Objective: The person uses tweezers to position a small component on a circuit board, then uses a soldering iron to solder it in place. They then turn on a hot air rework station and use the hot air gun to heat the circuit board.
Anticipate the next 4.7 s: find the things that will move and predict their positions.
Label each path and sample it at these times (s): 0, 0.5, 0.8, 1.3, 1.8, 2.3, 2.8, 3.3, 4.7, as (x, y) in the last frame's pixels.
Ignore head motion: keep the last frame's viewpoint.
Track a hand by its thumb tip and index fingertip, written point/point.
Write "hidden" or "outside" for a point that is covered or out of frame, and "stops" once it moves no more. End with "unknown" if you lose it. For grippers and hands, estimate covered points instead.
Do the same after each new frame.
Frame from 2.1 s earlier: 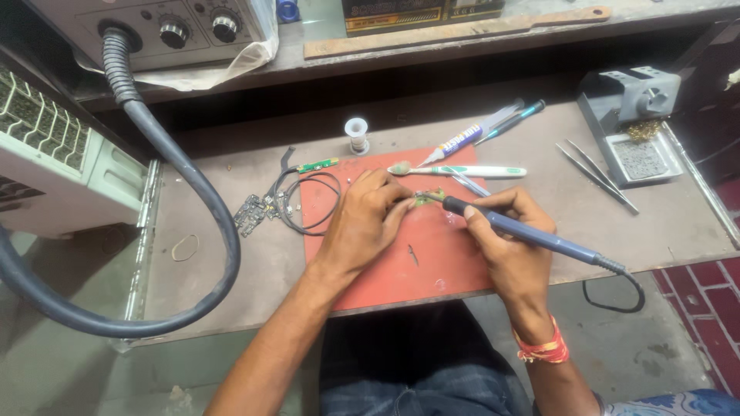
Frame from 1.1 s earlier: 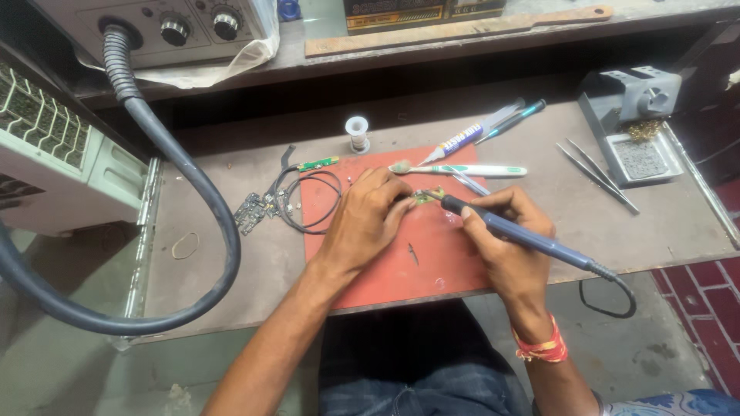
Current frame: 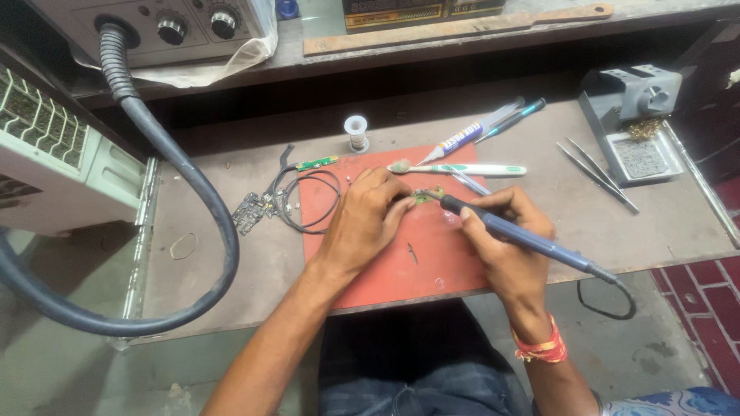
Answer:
left hand: (411, 202)/(406, 194) (411, 202)/(408, 193) (411, 202)/(406, 194) (411, 202)/(406, 194) (411, 203)/(406, 194) (410, 202)/(405, 194) (409, 205)/(404, 196) (405, 200)/(400, 194) (405, 190)/(409, 176)
right hand: (465, 210)/(474, 208) (470, 209)/(480, 211) (469, 211)/(478, 210) (466, 212)/(475, 210) (465, 211)/(473, 209) (475, 210)/(483, 209) (484, 207)/(492, 206) (483, 210)/(491, 210) (481, 207)/(496, 198)

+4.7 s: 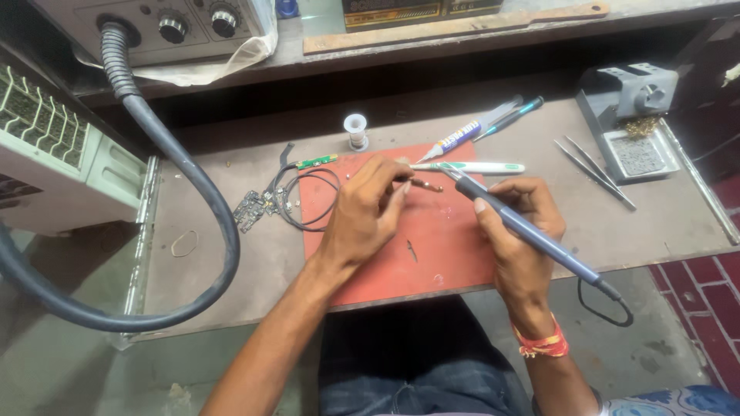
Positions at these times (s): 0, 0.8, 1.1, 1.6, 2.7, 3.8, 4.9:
blue soldering iron: (527, 230) (530, 227) (528, 226) (530, 225) (590, 204) (593, 198) (606, 226)
small green circuit board: (423, 184) (401, 214) (407, 204) (407, 212) hidden (407, 198) (407, 198)
left hand: (404, 186)/(408, 172) (404, 182)/(413, 179) (430, 206)/(421, 176) (428, 229)/(417, 194) (433, 216)/(445, 197) (561, 177)/(570, 168) (488, 104)/(508, 69)
right hand: (480, 202)/(494, 193) (482, 198)/(496, 185) (479, 197)/(493, 185) (484, 198)/(497, 185) (572, 183)/(560, 164) (623, 201)/(582, 181) (538, 113)/(527, 92)

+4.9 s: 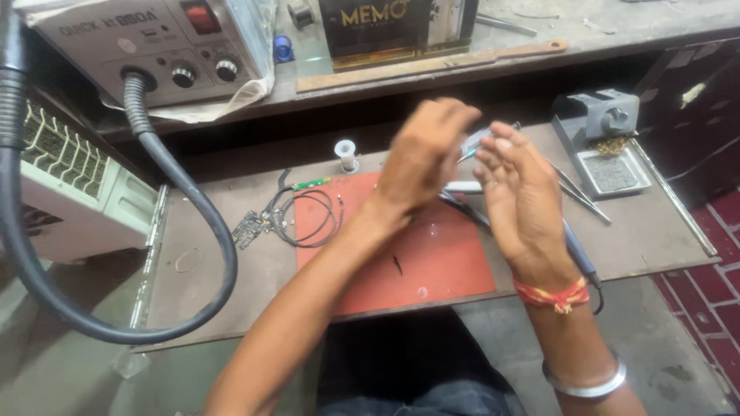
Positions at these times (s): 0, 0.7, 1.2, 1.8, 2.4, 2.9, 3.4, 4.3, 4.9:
black MEMO cardboard box: (399, 25) (399, 13) (398, 4) outside outside outside (394, 7) (392, 2) outside
left hand: (461, 139)/(475, 109) outside outside outside outside outside outside outside outside
right hand: (505, 146)/(496, 128) outside outside outside outside outside outside outside outside

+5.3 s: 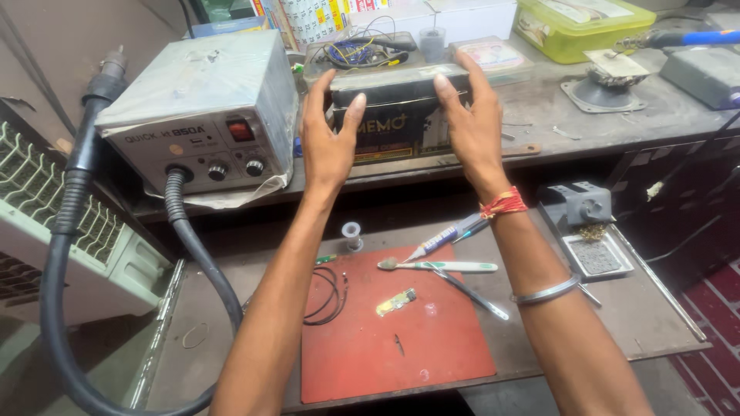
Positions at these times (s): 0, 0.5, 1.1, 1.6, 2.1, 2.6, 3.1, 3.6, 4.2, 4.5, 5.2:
black MEMO cardboard box: (399, 121) (397, 121) (396, 120) (396, 120) (386, 117) (374, 107) stops
left hand: (362, 100)/(334, 71) (356, 103)/(345, 89) (393, 140)/(349, 96) (392, 142)/(351, 91) (370, 135)/(336, 91) (352, 134)/(336, 112) (337, 145)/(334, 141) (251, 161)/(244, 156) (231, 162)/(223, 162) (186, 146)/(168, 142) (102, 169)/(76, 146)
right hand: (439, 81)/(458, 56) (439, 87)/(451, 61) (428, 95)/(445, 69) (412, 137)/(446, 75) (430, 122)/(450, 81) (430, 132)/(435, 106) (390, 139)/(393, 135) (277, 173)/(281, 150) (249, 169)/(250, 139) (242, 158)/(244, 100) (238, 146)/(231, 96)

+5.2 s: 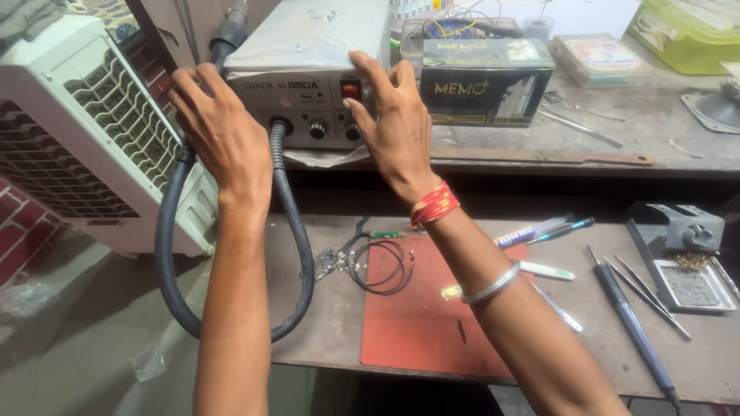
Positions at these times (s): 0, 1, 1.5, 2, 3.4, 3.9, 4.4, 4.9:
hot air gun with hose: (213, 72) (212, 74) (211, 73) (196, 48) (296, 100) (318, 115) (377, 151) (443, 175)
left hand: (223, 105)/(209, 79) (225, 97)/(202, 80) (226, 97)/(204, 83) (197, 70)/(174, 48) (288, 135)/(273, 98) (305, 146)/(291, 117) (351, 183)/(358, 153) (427, 189)/(429, 180)
right hand: (349, 103)/(357, 51) (348, 110)/(350, 52) (344, 102)/(350, 53) (348, 97)/(352, 52) (365, 87)/(358, 52) (348, 113)/(369, 101) (388, 163)/(382, 117) (441, 180)/(450, 146)

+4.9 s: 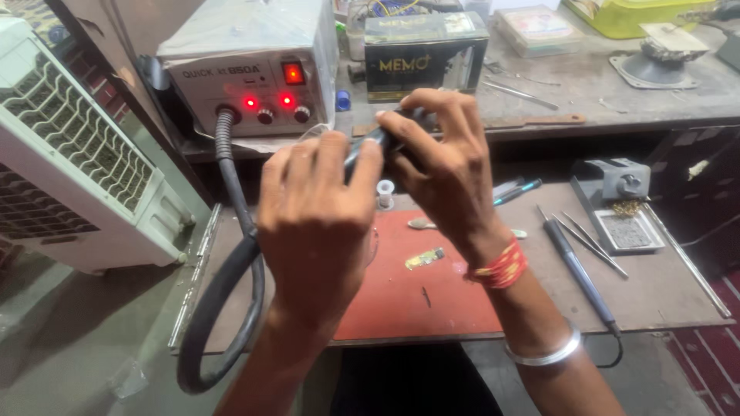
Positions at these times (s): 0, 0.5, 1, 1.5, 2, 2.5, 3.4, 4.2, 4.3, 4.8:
small green circuit board: (424, 258) (424, 258) (424, 258) (424, 258) (426, 260) (424, 258) (423, 168) (432, 143) hidden hidden
hot air gun with hose: (376, 141) (464, 190) (506, 207) (513, 227) (509, 258) (494, 267) (489, 251) (502, 223) (502, 217) (496, 234)
left hand: (360, 155)/(359, 145) (539, 324)/(545, 293) (428, 215)/(423, 212) (408, 234)/(410, 226) (414, 256)/(409, 238) (405, 258)/(409, 254) (408, 175)/(406, 169) (420, 136)/(420, 129) (417, 134)/(420, 130) (425, 190)/(435, 186)
right hand: (382, 150)/(383, 113) (452, 180)/(468, 153) (481, 197)/(504, 177) (490, 208)/(509, 192) (481, 238)/(506, 223) (470, 248)/(492, 231) (467, 240)/(481, 215) (473, 210)/(493, 186) (474, 203)/(493, 180) (471, 228)/(489, 202)

